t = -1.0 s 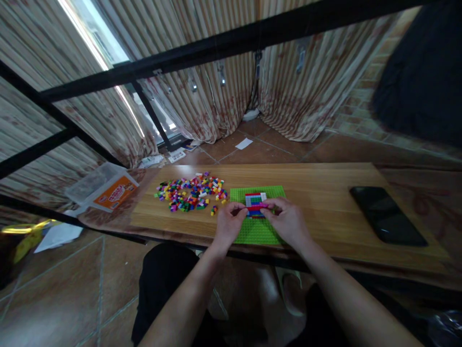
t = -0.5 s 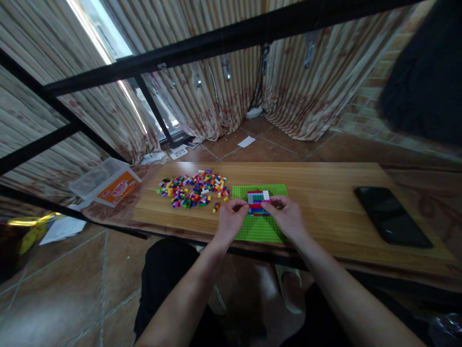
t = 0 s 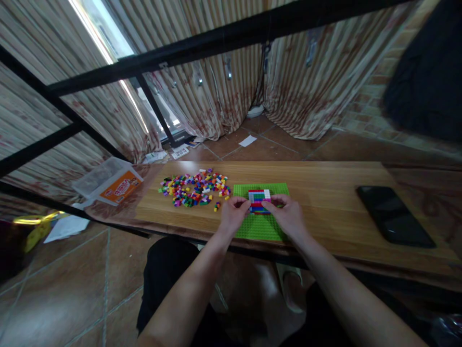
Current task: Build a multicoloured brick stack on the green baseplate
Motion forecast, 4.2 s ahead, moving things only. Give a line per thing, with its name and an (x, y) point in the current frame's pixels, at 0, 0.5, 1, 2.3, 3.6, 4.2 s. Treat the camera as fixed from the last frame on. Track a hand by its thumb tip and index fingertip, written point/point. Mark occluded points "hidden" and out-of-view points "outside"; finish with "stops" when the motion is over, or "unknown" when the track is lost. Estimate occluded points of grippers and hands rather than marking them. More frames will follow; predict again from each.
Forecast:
left hand: (250, 202)/(249, 204) (243, 202)/(242, 207) (194, 216)/(195, 214) unknown
right hand: (263, 201)/(266, 200) (274, 193)/(273, 200) (273, 197)/(272, 200) (272, 203)/(271, 203) (263, 207)/(259, 205) (259, 207)/(256, 210)

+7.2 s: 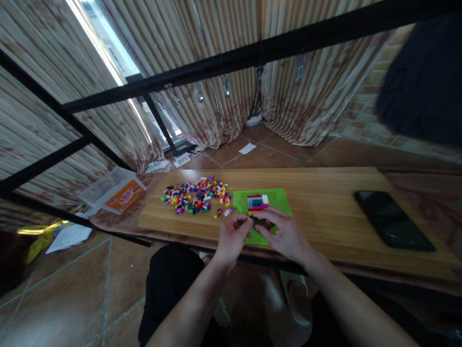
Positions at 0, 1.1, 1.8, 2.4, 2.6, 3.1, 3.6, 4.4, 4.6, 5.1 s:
small yellow brick: (251, 219) (264, 213) hidden hidden hidden (263, 213) stops
small orange brick: hidden hidden hidden hidden hidden hidden hidden hidden (211, 193) (263, 213)
left hand: (254, 221)/(251, 222) (247, 212)/(247, 212) (261, 210)/(250, 202) (261, 210)/(251, 201) (261, 210)/(251, 201) (215, 212)/(211, 207) (214, 199)/(219, 190) (212, 191)/(218, 188) (213, 193)/(216, 190) (262, 217)/(266, 211)
right hand: (258, 224)/(252, 217) (266, 214)/(263, 217) (265, 214)/(259, 211) (276, 207)/(270, 205) (274, 208)/(270, 206) (271, 210)/(267, 210) stops

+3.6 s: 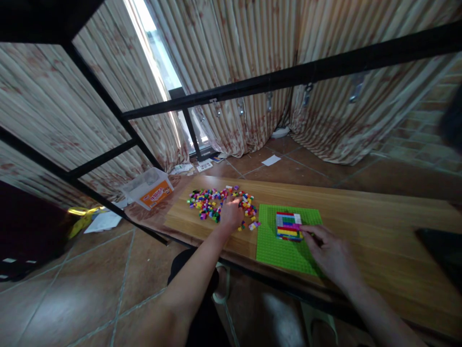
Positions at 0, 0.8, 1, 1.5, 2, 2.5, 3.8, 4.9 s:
small orange brick: hidden hidden (238, 202) (297, 234) (307, 231) (303, 232) stops
left hand: (239, 209)/(244, 200) (237, 201)/(243, 198) (239, 203)/(242, 200) (295, 238)/(300, 232) (309, 236)/(312, 229) (274, 225)/(272, 218) (280, 223)/(277, 219) (280, 223)/(279, 217)
right hand: (304, 233)/(298, 231) (304, 234)/(297, 231) (304, 232)/(296, 231) (307, 231)/(300, 230) (314, 232)/(311, 232) (301, 228)/(305, 233) (300, 226)/(304, 236) (300, 225)/(301, 237)

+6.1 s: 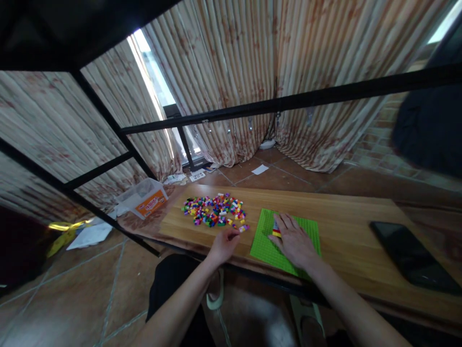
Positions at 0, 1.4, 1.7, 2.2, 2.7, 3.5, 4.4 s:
small lilac brick: hidden hidden (218, 203) (254, 201) (272, 208) (269, 213) (270, 215)
left hand: (239, 237)/(243, 237) (216, 205)/(219, 202) (220, 203)/(222, 204) (253, 204)/(254, 201) (265, 212)/(268, 206) (266, 213)/(271, 214) (269, 211)/(271, 214)
right hand: (271, 233)/(273, 216) (266, 228)/(266, 214) (268, 222)/(267, 215) (274, 209)/(273, 204) (275, 210)/(272, 207) (269, 215)/(267, 213) (267, 214)/(268, 213)

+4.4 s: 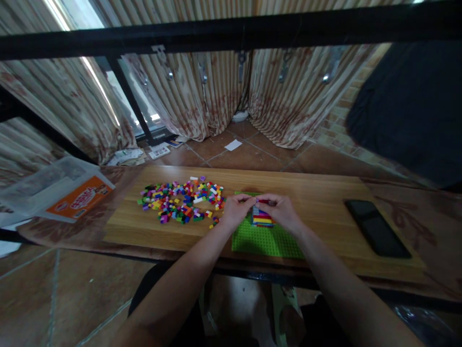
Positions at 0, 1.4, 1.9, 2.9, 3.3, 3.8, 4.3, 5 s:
small orange brick: hidden (196, 183) (217, 177) (261, 200) stops
left hand: (256, 199)/(256, 201) (196, 184)/(199, 184) (217, 175)/(218, 173) (248, 198)/(251, 193) (254, 203)/(259, 198) (254, 203)/(260, 198) (256, 204)/(264, 201) (244, 195)/(250, 193)
right hand: (254, 204)/(253, 200) (267, 198)/(264, 197) (269, 193)/(266, 192) (266, 200)/(261, 198) (265, 202)/(260, 199) (263, 203)/(257, 201) stops

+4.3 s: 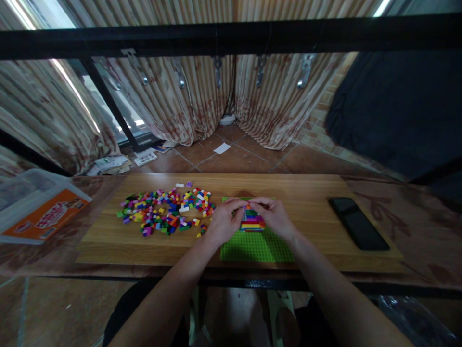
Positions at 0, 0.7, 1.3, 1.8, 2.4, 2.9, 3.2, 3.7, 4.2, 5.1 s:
small lilac brick: (189, 184) (189, 184) (193, 186) (209, 190) (237, 197) (254, 198) (260, 208) (258, 207) stops
left hand: (244, 209)/(252, 206) (231, 201)/(237, 198) (191, 185)/(194, 182) (197, 202)/(196, 203) (237, 197)/(240, 192) (244, 199)/(247, 193) (239, 200)/(244, 195) (248, 212)/(260, 209) (246, 216)/(259, 210) (187, 202)/(191, 205)
right hand: (249, 205)/(246, 205) (248, 206)/(246, 206) (251, 204)/(246, 205) (252, 207)/(246, 209) (252, 205)/(250, 197) (257, 203)/(253, 199) (264, 209)/(258, 209) (259, 210)/(254, 209) (258, 210)/(253, 211) (260, 211)/(259, 209)

